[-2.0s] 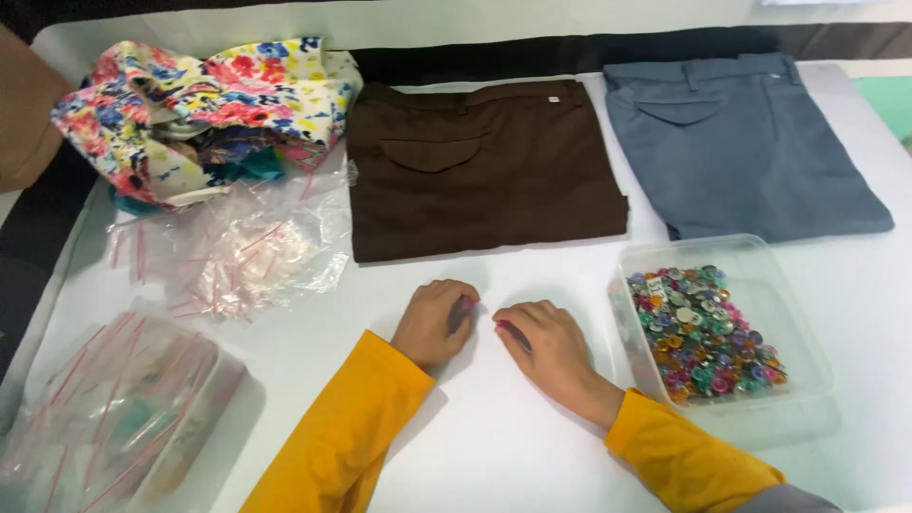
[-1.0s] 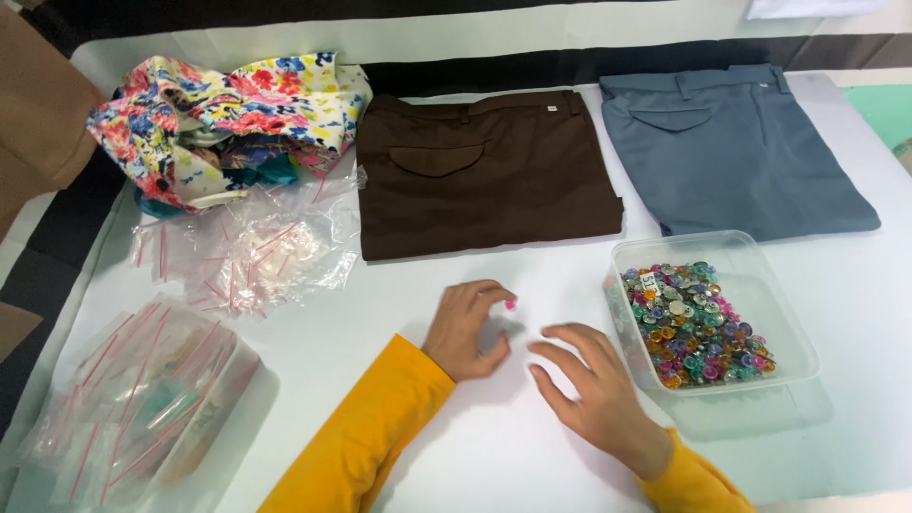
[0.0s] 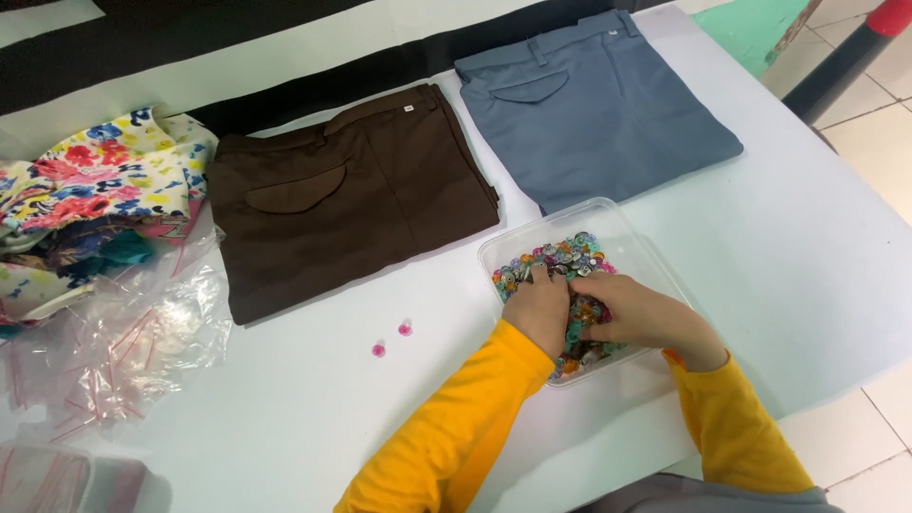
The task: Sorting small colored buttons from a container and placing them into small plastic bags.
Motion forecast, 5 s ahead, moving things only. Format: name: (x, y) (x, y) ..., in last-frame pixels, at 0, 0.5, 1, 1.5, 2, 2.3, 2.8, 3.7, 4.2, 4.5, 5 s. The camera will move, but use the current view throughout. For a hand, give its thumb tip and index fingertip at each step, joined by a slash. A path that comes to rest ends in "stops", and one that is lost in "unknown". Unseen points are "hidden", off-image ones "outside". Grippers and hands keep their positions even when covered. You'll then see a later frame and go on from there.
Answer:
pink button: hidden hidden hidden hidden hidden hidden (549, 271) (353, 358) (281, 377) (274, 380) (274, 382)
pink button: hidden hidden hidden hidden hidden hidden hidden hidden (339, 374) (337, 359) (362, 354)
left hand: (549, 330)/(550, 292) (562, 284)/(566, 262) (561, 278)/(561, 228) (585, 281)/(582, 278) (548, 246)/(562, 242) (547, 245)/(560, 245) (559, 276)/(557, 243) (368, 360)/(364, 351) (300, 382)/(299, 371) (296, 386)/(297, 372) (308, 392)/(299, 358)
right hand: (576, 337)/(558, 299) (602, 272)/(575, 252) (615, 269)/(580, 237) (618, 275)/(579, 245) (593, 267)/(581, 238) (589, 260)/(576, 259) (571, 279)/(564, 244) (484, 333)/(482, 325) (326, 384)/(321, 373) (319, 371)/(321, 361) (338, 374)/(338, 347)

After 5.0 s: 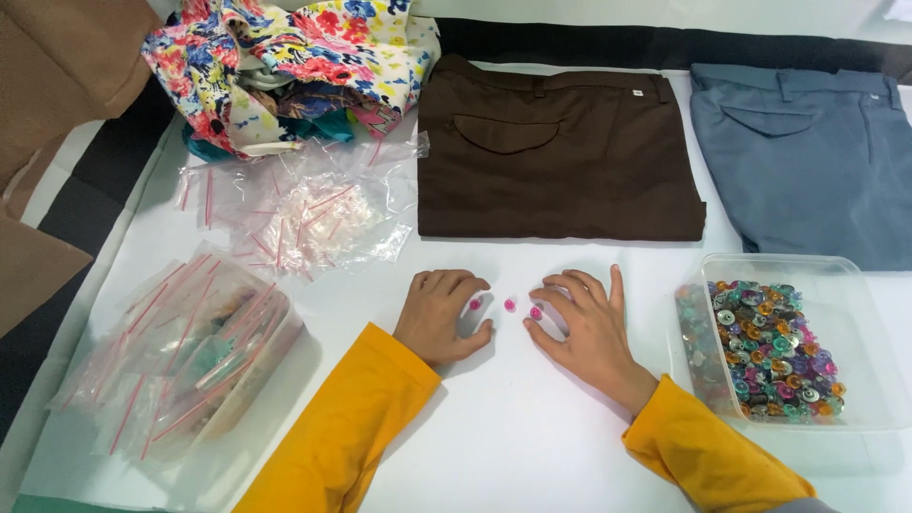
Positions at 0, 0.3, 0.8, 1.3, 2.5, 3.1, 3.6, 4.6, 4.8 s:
pink button: (536, 312) (544, 306) (582, 306) (592, 307) stops
pink button: hidden hidden hidden hidden hidden hidden (771, 301) (788, 306) (788, 310)
pink button: hidden hidden hidden hidden hidden (808, 329) (825, 319) stops
left hand: (489, 325)/(486, 291) (503, 312)/(502, 297) (507, 315)/(506, 294) (498, 317)/(503, 299) (742, 366)/(743, 344) (797, 322)/(788, 322) (813, 313)/(809, 324) (828, 320)/(863, 284) (833, 316)/(849, 301)
right hand: (525, 321)/(532, 297) (541, 314)/(543, 302) (580, 313)/(576, 300) (596, 338)/(601, 309) (753, 385)/(751, 324) (823, 346)/(806, 311) (847, 328)/(820, 307) (858, 331)/(834, 313) (849, 328)/(833, 307)

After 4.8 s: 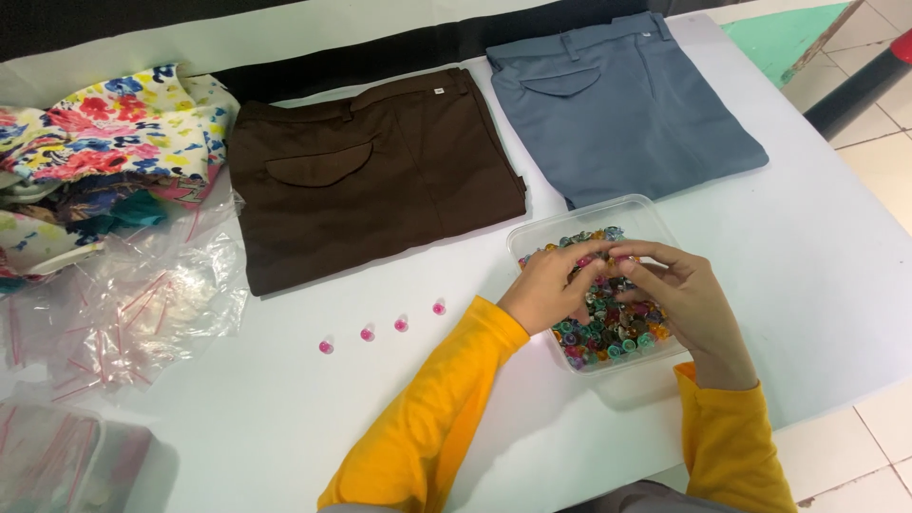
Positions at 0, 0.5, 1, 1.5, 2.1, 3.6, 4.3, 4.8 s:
pink button: (583, 262) (523, 297) (468, 330) (416, 359) stops
pink button: (623, 259) (551, 309) (471, 366) (453, 345) stops
left hand: (600, 262)/(615, 241) (594, 305)/(596, 310) (409, 360)/(413, 351) (395, 372)/(401, 366) (402, 387)/(406, 366) (599, 301)/(595, 280) (605, 285)/(603, 271) (607, 286)/(611, 266)
right hand: (621, 266)/(608, 250) (623, 269)/(612, 256) (462, 386)/(450, 375) (443, 360)/(434, 346) (459, 366)/(454, 342) (622, 298)/(604, 276) (624, 307)/(603, 273) (638, 280)/(617, 264)

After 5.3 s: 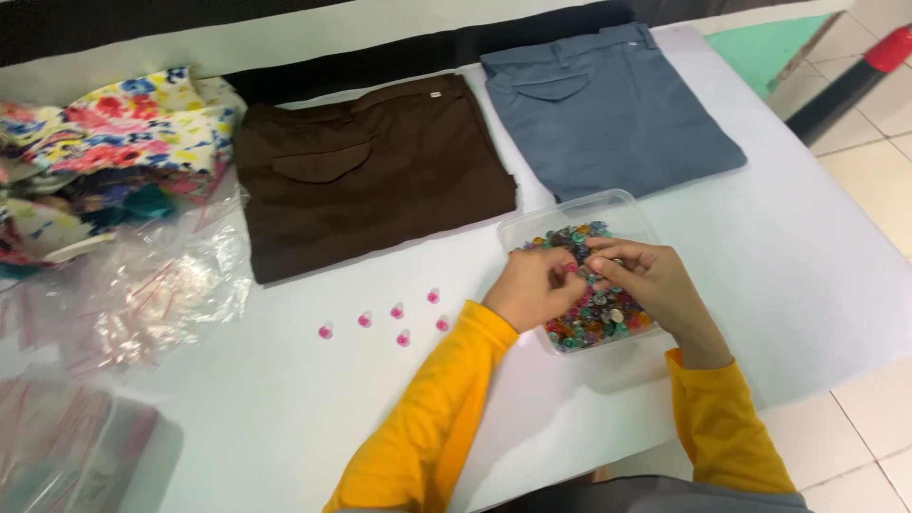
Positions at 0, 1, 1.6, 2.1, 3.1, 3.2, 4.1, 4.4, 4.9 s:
pink button: (569, 268) (315, 354) (321, 360) (321, 358) hidden hidden (334, 355) stops
pink button: (535, 290) (390, 343) (380, 344) (378, 343) (373, 349) stops
left hand: (577, 278)/(572, 278) (305, 361)/(298, 349) (312, 370)/(312, 354) (315, 371)/(315, 353) (333, 377)/(333, 349) (325, 374)/(330, 355) (570, 319)/(568, 297) (562, 301)/(559, 301) (559, 276)/(559, 277)
right hand: (593, 265)/(588, 260) (357, 359)/(350, 354) (339, 369)/(341, 349) (345, 364)/(349, 345) (424, 340)/(419, 322) (428, 336)/(424, 326) (591, 328)/(567, 294) (574, 321)/(564, 281) (590, 284)/(575, 263)

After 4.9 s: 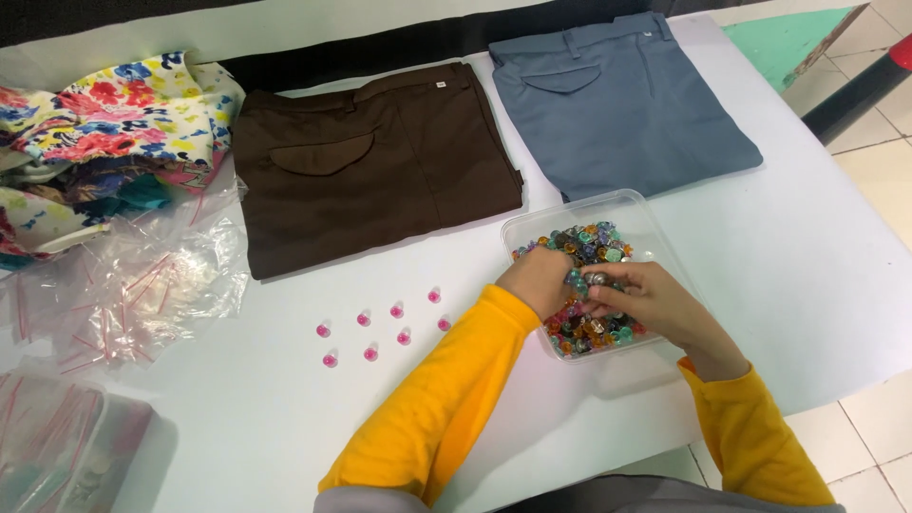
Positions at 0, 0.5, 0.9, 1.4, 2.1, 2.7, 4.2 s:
pink button: hidden hidden hidden hidden (560, 284) (231, 386) hidden
left hand: (562, 284)/(561, 285) (595, 284)/(599, 246) (587, 277)/(593, 264) (571, 317)/(571, 321) (562, 294)/(564, 280) (249, 385)/(244, 375) (277, 386)/(272, 372)
right hand: (593, 295)/(579, 272) (628, 284)/(597, 252) (617, 269)/(591, 254) (612, 264)/(592, 254) (608, 262)/(596, 251) (286, 369)/(272, 353) (343, 369)/(336, 344)

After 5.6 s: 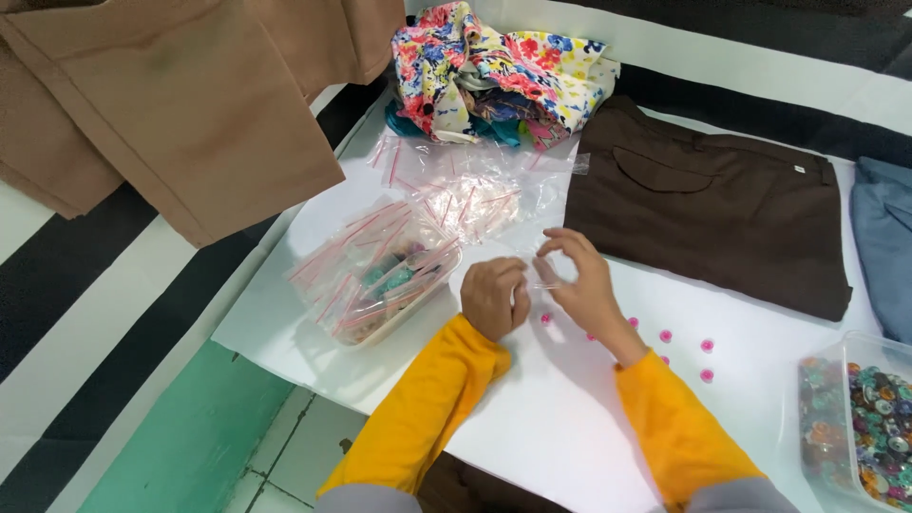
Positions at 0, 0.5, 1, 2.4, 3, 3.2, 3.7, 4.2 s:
pink button: (583, 310) (583, 310) (583, 310) (583, 310) hidden hidden hidden (617, 300)
pink button: (546, 318) (546, 318) (546, 318) hidden hidden hidden (532, 304) (539, 331)
pink button: hidden (558, 293) hidden hidden (616, 298) (604, 306) (545, 300) (553, 333)
small clear zip bag: (533, 279) (545, 310) (551, 315) (519, 263) (587, 310) (588, 311) (535, 280) (554, 315)
left hand: (526, 289)/(522, 278) (543, 309)/(523, 271) (574, 344)/(575, 285) (542, 280)/(523, 238) (615, 336)/(613, 289) (614, 333)/(617, 282) (508, 238)/(554, 233) (563, 271)/(600, 293)
right hand: (536, 261)/(541, 256) (575, 284)/(576, 259) (564, 298)/(571, 253) (557, 365)/(537, 333) (616, 319)/(618, 299) (624, 313)/(619, 290) (596, 368)/(571, 323) (617, 316)/(617, 303)

